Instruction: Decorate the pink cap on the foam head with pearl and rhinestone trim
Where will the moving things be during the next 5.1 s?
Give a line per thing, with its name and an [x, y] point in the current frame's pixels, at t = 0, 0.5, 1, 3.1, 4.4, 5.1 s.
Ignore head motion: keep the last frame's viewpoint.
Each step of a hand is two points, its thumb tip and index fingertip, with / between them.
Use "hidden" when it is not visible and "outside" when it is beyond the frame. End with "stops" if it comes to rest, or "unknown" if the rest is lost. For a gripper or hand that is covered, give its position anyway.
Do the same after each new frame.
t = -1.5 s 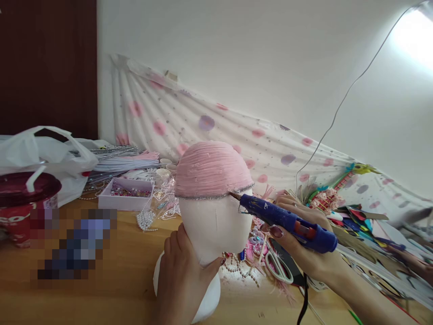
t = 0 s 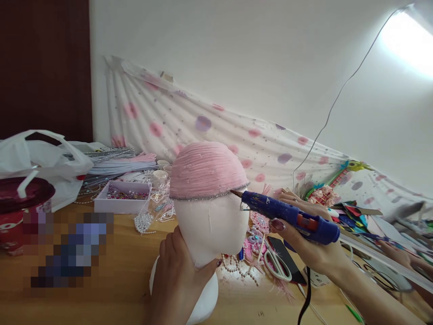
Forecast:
blue hot glue gun: [290, 216] [286, 217] [289, 217] [294, 196] [270, 280] [264, 278]
foam head with pink cap: [207, 213] [208, 214] [209, 213] [209, 210] [198, 207] [196, 207]
right hand: [266, 219]/[268, 228] [261, 217]/[267, 226] [266, 218]/[273, 229] [292, 188]/[272, 210] [248, 274]/[263, 280] [240, 277]/[258, 279]

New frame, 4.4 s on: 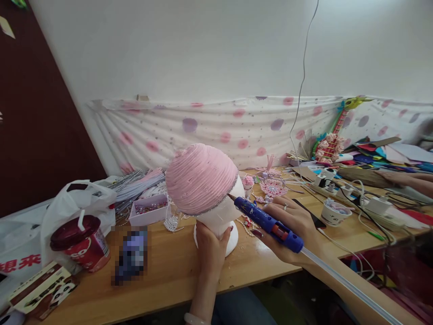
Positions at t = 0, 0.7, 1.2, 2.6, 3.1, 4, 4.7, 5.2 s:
blue hot glue gun: [268, 224] [264, 224] [263, 224] [269, 212] [270, 203] [271, 202] [271, 192] [272, 194]
right hand: [252, 226]/[264, 226] [246, 230]/[261, 227] [246, 229]/[262, 228] [252, 214]/[270, 222] [254, 204]/[272, 214] [255, 204]/[273, 213] [256, 194]/[269, 202] [255, 196]/[264, 202]

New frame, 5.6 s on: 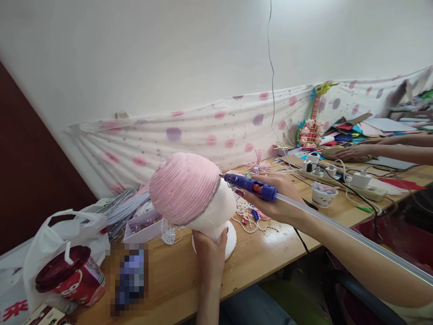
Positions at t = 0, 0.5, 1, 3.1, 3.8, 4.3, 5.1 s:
blue hot glue gun: [252, 187] [248, 183] [246, 180] [282, 182] [300, 214] [296, 215] [296, 214]
foam head with pink cap: [197, 204] [197, 204] [197, 204] [197, 204] [181, 199] [181, 195] [187, 200]
white pearl strand: [246, 215] [246, 215] [246, 215] [246, 215] [246, 215] [246, 215] [262, 210]
left hand: [221, 227]/[199, 222] [221, 227]/[199, 222] [221, 227]/[198, 221] [221, 228]/[199, 221] [206, 237]/[193, 221] [204, 249]/[183, 236] [211, 249]/[194, 251]
right hand: [236, 190]/[248, 197] [232, 186]/[247, 194] [231, 183]/[247, 193] [277, 175]/[269, 195] [295, 225]/[301, 226] [290, 217]/[295, 219] [271, 230]/[267, 230]

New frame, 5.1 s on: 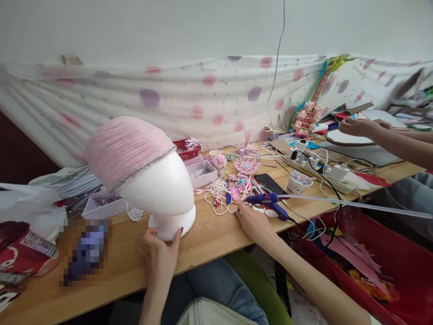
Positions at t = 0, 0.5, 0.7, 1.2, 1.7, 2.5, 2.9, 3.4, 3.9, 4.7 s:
white pearl strand: [221, 200] [213, 218] [212, 223] [200, 227] [165, 227] [101, 196] [109, 188] [120, 185] [121, 183] [137, 177]
left hand: [176, 227]/[157, 229] [226, 254]/[226, 230] [211, 252]/[220, 243] [188, 250]/[197, 244] [176, 239]/[178, 227] [104, 203]/[92, 205] [114, 190]/[105, 190] [123, 186]/[112, 187] [122, 184]/[112, 185] [128, 179]/[96, 147]
right hand: [240, 212]/[237, 212] [216, 236]/[222, 245] [210, 242]/[215, 242] [194, 242]/[210, 239] [165, 228]/[175, 229] [115, 188]/[110, 190] [117, 188]/[113, 190] [126, 188]/[142, 197] [132, 187]/[142, 197] [167, 186]/[158, 183]

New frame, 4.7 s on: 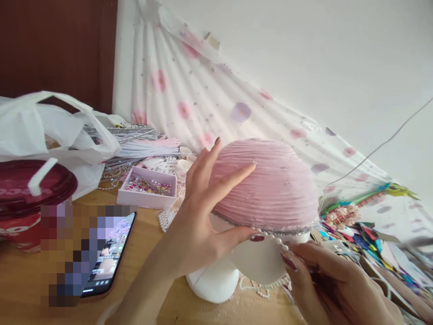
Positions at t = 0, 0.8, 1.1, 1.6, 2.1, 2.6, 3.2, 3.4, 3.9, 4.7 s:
white pearl strand: [276, 239] [290, 243] [290, 246] [306, 254] [309, 250] [299, 245] [304, 231] [308, 230] [313, 229] [317, 226]
left hand: [253, 227]/[255, 168] [269, 245]/[263, 166] [278, 262]/[308, 183] [272, 243]/[317, 192] [267, 235]/[309, 193] [268, 231]/[306, 192] [267, 227]/[292, 183] [276, 231]/[291, 184] [277, 225]/[294, 188] [309, 218]/[301, 190]
right hand: [279, 258]/[275, 250] [294, 249]/[292, 247] [301, 247]/[297, 247] [318, 251]/[322, 256] [324, 253]/[328, 247] [312, 240]/[333, 241] [320, 226]/[328, 231] [325, 227]/[325, 230] [332, 228]/[319, 221] [336, 214]/[318, 205]

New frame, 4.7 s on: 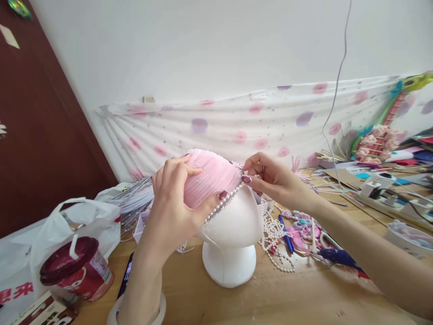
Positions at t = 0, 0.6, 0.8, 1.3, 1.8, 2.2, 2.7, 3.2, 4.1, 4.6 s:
white pearl strand: [235, 191] [240, 188] [242, 185] [238, 184] [231, 190] [223, 188] [225, 190] [228, 192] [221, 194] [220, 194]
left hand: [219, 191]/[203, 176] [219, 187]/[206, 176] [220, 187]/[206, 176] [224, 189]/[206, 176] [200, 181]/[199, 178] [186, 169]/[183, 177] [184, 171]/[184, 174] [202, 221]/[182, 211] [209, 220]/[190, 206] [208, 219]/[184, 207]
right hand: [242, 176]/[245, 173] [243, 163]/[243, 165] [242, 161]/[245, 164] [237, 149]/[241, 157] [234, 157]/[235, 167] [232, 169]/[235, 173] [230, 172]/[239, 173] [235, 176]/[243, 176] stops

